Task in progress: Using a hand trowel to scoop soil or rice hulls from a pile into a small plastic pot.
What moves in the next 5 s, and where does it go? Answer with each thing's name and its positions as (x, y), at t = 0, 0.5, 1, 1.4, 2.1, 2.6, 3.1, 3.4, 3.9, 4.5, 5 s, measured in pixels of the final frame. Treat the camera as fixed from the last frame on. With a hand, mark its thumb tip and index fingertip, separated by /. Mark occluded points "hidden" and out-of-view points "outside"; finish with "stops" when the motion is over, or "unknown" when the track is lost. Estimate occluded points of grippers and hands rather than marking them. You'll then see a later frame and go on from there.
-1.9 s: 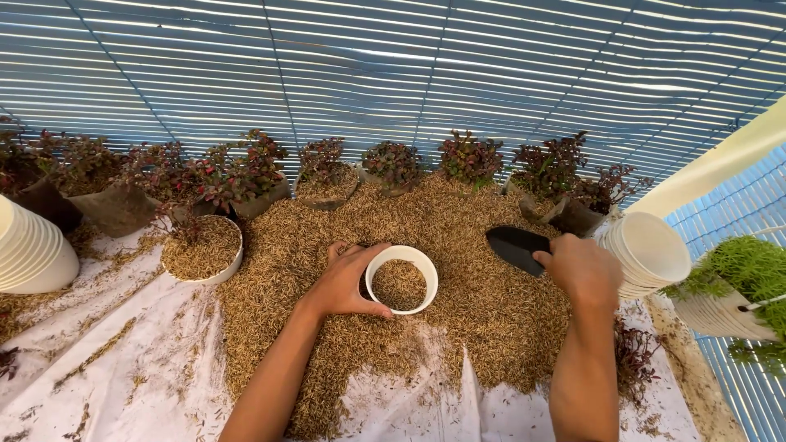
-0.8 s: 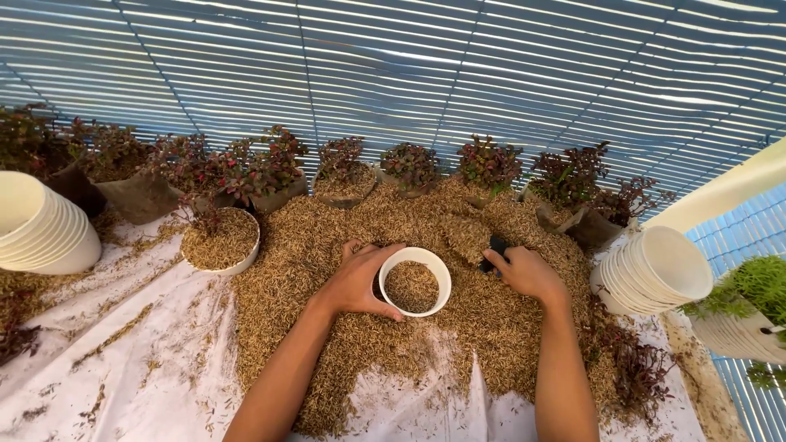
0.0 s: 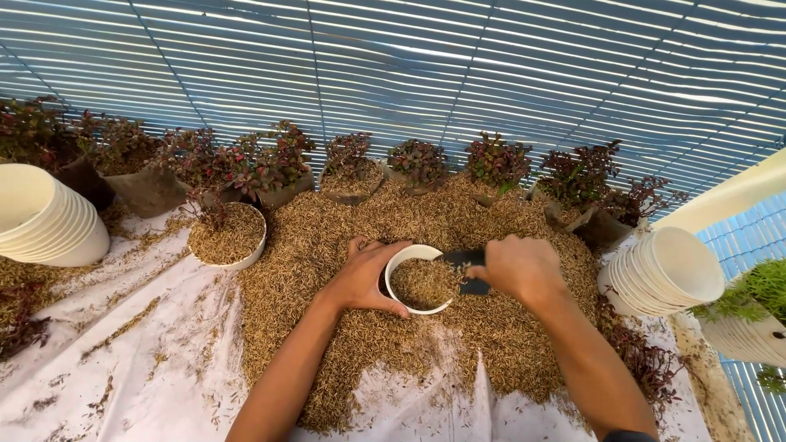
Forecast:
black hand trowel with blue handle: (467, 271) (477, 220) (458, 245) (466, 243) (473, 252) (451, 261) (467, 259) (463, 265) (455, 262) (448, 255) (463, 260)
right hand: (478, 275)/(505, 287) (466, 228)/(463, 242) (433, 246)/(431, 261) (444, 242)/(439, 245) (451, 258)/(444, 258) (428, 265)/(425, 266) (450, 258)/(445, 253) (449, 264)/(447, 262) (441, 269)/(449, 281) (432, 258)/(432, 274) (448, 263)/(459, 279)

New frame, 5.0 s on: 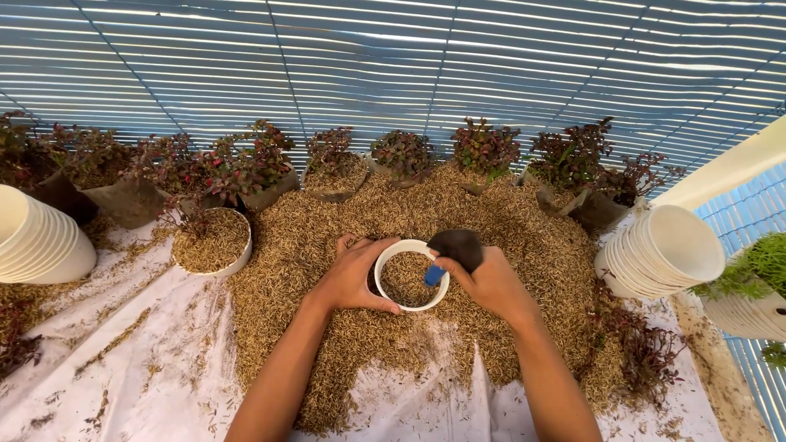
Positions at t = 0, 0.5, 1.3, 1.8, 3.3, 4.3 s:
black hand trowel with blue handle: (450, 254) (442, 251) (436, 256) (431, 262) (446, 253) (426, 262)
right hand: (434, 258)/(447, 273) (429, 253)/(426, 246) (426, 258)/(418, 259) (420, 262)/(413, 270) (430, 254)/(429, 254) (412, 267)/(403, 258)

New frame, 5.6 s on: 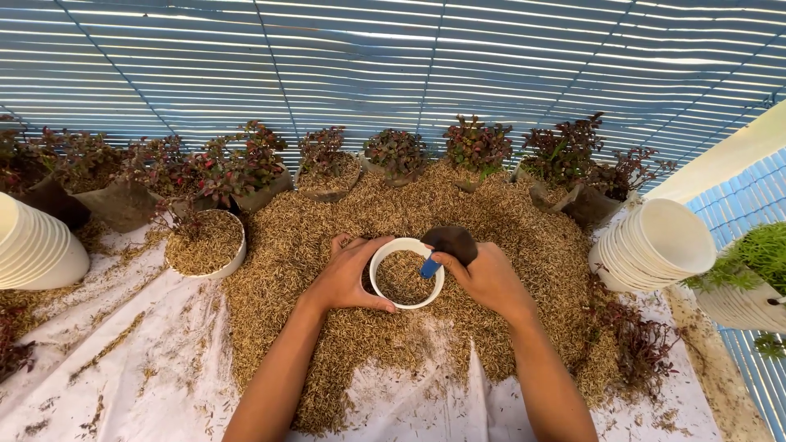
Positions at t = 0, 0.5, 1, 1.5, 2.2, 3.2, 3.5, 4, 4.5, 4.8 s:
black hand trowel with blue handle: (445, 248) (429, 257) (485, 216) (477, 254) (489, 246) (442, 272) (452, 258) (442, 223) (445, 238) (452, 240)
left hand: (399, 318)/(396, 239) (400, 317)/(397, 239) (388, 263)/(393, 239) (375, 262)/(387, 242) (380, 256)/(389, 245) (375, 262)/(387, 247) stops
right hand: (431, 255)/(451, 272) (413, 262)/(433, 283) (492, 223)/(490, 237) (484, 258)/(493, 271) (490, 242)/(508, 269) (447, 272)/(464, 289) (463, 262)/(485, 278) (429, 237)/(429, 238) (433, 249)/(441, 269) (431, 245)/(424, 254)

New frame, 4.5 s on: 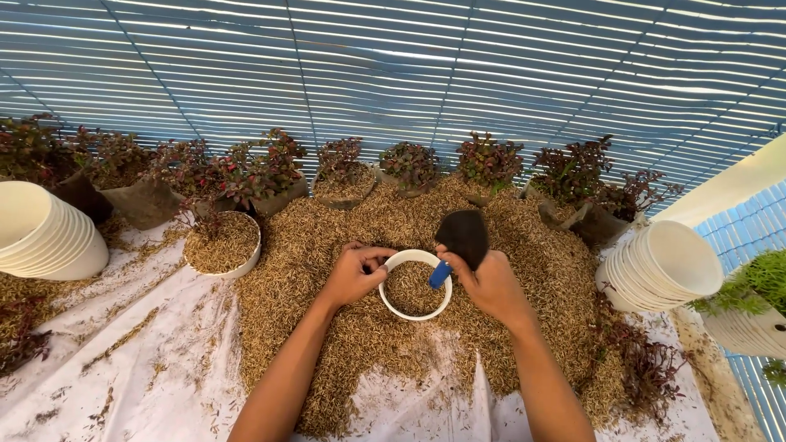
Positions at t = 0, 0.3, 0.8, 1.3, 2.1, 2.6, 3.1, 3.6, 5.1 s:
black hand trowel with blue handle: (457, 247) (464, 249) (455, 256) (456, 256) (462, 258) (434, 271) (445, 268) (452, 268) (445, 258)
right hand: (444, 257)/(451, 277) (443, 253)/(436, 262) (434, 258)/(427, 270) (439, 260)/(431, 258) (443, 261)/(435, 263) (421, 276)/(414, 280) (426, 269)/(420, 273) (435, 270)/(438, 279) (434, 264)/(429, 259)

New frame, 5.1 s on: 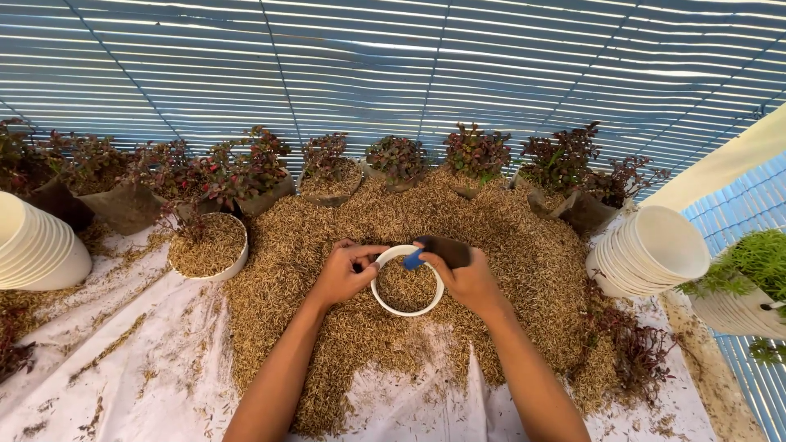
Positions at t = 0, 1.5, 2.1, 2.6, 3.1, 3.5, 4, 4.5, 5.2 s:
black hand trowel with blue handle: (435, 253) (443, 264) (419, 271) (431, 264) (435, 269) (452, 251) (436, 251) (426, 257) (429, 260)
right hand: (423, 259)/(419, 255) (426, 265)/(439, 280) (406, 271)/(403, 280) (417, 267)/(426, 280) (423, 278)/(442, 290) (435, 255)/(455, 274) (423, 253)/(435, 264) (417, 257)/(411, 249) (417, 260)/(439, 283)

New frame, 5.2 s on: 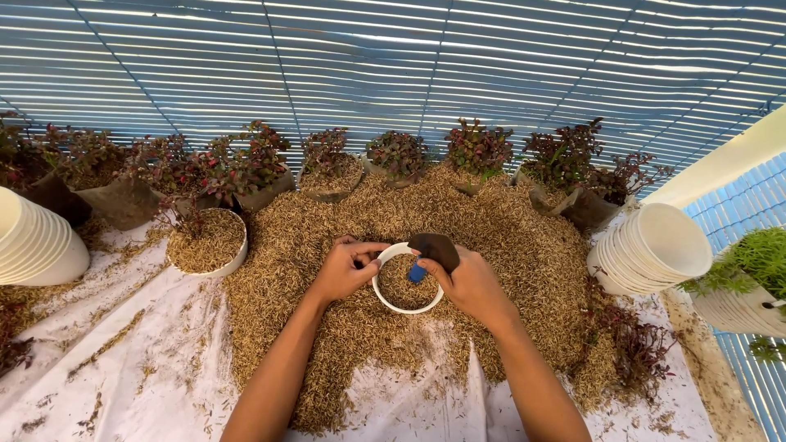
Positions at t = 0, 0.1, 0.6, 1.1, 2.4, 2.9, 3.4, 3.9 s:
black hand trowel with blue handle: (430, 257) (435, 255) (489, 213) (473, 263) (481, 225) (484, 251) (482, 241) (484, 226)
right hand: (417, 257)/(439, 280) (422, 252)/(444, 279) (497, 220)/(485, 229) (475, 265)/(479, 267) (485, 235)/(488, 235) (485, 259)/(497, 271) (479, 249)/(496, 260) (483, 235)/(495, 250)

